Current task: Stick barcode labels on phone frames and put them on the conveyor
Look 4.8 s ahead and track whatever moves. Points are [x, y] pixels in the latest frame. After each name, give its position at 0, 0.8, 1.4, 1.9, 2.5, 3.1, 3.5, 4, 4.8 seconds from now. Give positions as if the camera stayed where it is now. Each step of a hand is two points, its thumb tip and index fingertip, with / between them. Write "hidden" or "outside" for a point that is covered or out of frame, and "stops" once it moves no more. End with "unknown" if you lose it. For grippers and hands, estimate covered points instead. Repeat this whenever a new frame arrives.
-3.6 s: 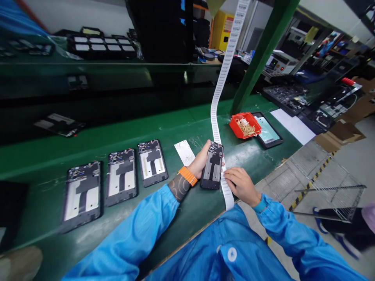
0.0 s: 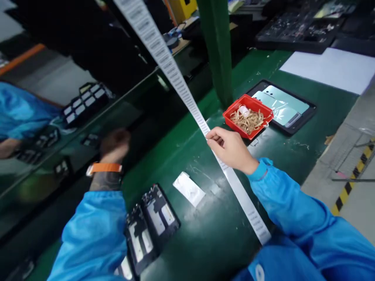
black phone frame: [160, 213] [160, 213] [160, 213] [160, 213] [160, 213] [160, 213] [160, 213] [160, 213] [170, 198]
left hand: [133, 134]/[134, 131] [234, 177]/[225, 157] [222, 166]/[214, 149] [226, 176]/[226, 159] [226, 175]/[227, 158] [229, 174]/[227, 156] [228, 174]/[227, 157] [221, 177]/[216, 157] [178, 208]/[157, 190]
right hand: [209, 139]/[206, 140] [231, 168]/[226, 168] [246, 196]/[231, 187] [239, 179]/[227, 176] [240, 181]/[230, 176] [240, 181]/[234, 178] [240, 181]/[238, 179] [245, 185]/[242, 183] [225, 185]/[222, 176]

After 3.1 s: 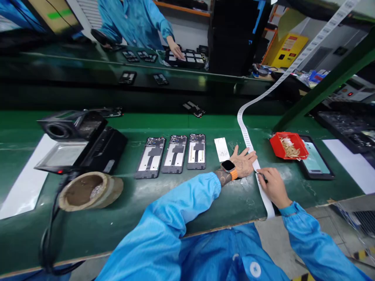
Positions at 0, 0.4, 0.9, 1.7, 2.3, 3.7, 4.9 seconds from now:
black phone frame: [197, 151] [197, 151] [197, 151] [212, 148] [226, 145] [230, 155] [225, 161]
left hand: [254, 167]/[258, 157] [254, 166]/[258, 157] [251, 163]/[257, 150] [212, 157]/[206, 138] [217, 131]/[236, 136] [228, 134]/[234, 134] [221, 132]/[240, 150]
right hand: [260, 175]/[255, 172] [260, 176]/[257, 175] [265, 178]/[262, 177] [272, 159]/[268, 156] [224, 160]/[225, 160] [231, 147]/[233, 142] [232, 155]/[231, 157]

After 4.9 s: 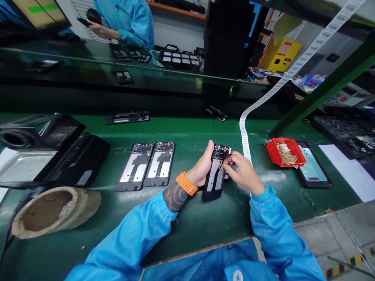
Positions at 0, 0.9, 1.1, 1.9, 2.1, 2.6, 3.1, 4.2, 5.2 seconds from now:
black phone frame: [216, 173] [217, 173] [215, 176] [205, 161] [206, 163] [209, 161] [211, 160] [218, 165] [219, 166]
left hand: [212, 139]/[233, 159] [213, 140]/[226, 157] [219, 144]/[232, 158] [202, 134]/[221, 146] [202, 135]/[221, 146] [204, 133]/[221, 144] [202, 133]/[219, 144] [217, 134]/[215, 143] [221, 135]/[216, 142]
right hand: [224, 163]/[223, 166] [220, 166]/[218, 167] [218, 167]/[218, 171] [253, 145]/[250, 144] [224, 151]/[221, 147] [225, 150]/[221, 147] [226, 146]/[224, 149] [217, 160]/[221, 163] [217, 161]/[221, 164]

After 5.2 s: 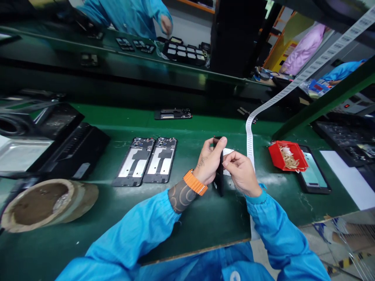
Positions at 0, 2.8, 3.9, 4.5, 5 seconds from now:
black phone frame: [219, 165] [170, 76] stops
black phone frame: [245, 113] [248, 96] [216, 162] [216, 171] [218, 172]
left hand: [228, 135]/[221, 142] [245, 110]/[240, 100] [221, 144]/[220, 147] [209, 140]/[232, 152] [209, 143]/[228, 158]
right hand: [222, 162]/[225, 165] [259, 151]/[256, 151] [225, 158]/[222, 154] [225, 163]/[224, 165] [221, 165]/[217, 166]

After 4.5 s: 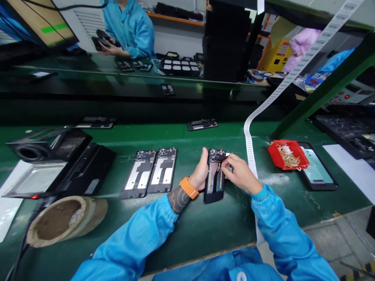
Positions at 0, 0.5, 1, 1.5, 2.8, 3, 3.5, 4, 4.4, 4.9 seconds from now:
black phone frame: [215, 176] [217, 176] [219, 178] [217, 174] [237, 192] [236, 196] stops
left hand: [206, 147]/[229, 156] [206, 150]/[226, 162] [211, 150]/[225, 158] [205, 149]/[225, 155] [241, 164]/[257, 183] [242, 166]/[256, 188] [247, 169]/[256, 190] [249, 170]/[257, 190] stops
right hand: [223, 167]/[223, 170] [219, 170]/[216, 171] [216, 172]/[215, 172] [273, 151]/[271, 154] [259, 201]/[252, 193] [258, 201]/[252, 193] [259, 202]/[254, 195] [258, 200]/[253, 198] [258, 197]/[256, 198] [260, 190]/[259, 193]

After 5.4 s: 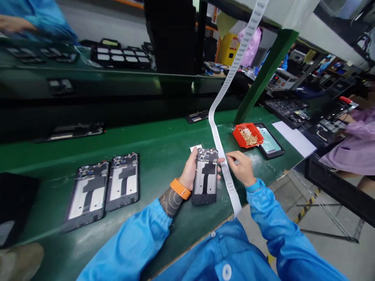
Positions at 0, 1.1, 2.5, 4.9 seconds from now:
black phone frame: [206, 176] [194, 165] [186, 154] [119, 85]
black phone frame: [198, 116] [198, 116] [198, 116] [214, 99]
left hand: [197, 148]/[221, 158] [175, 138]/[198, 138] [162, 132]/[192, 130] [224, 97]/[218, 96]
right hand: [228, 158]/[224, 158] [200, 152]/[203, 157] [187, 171]/[194, 175] [214, 144]/[210, 144]

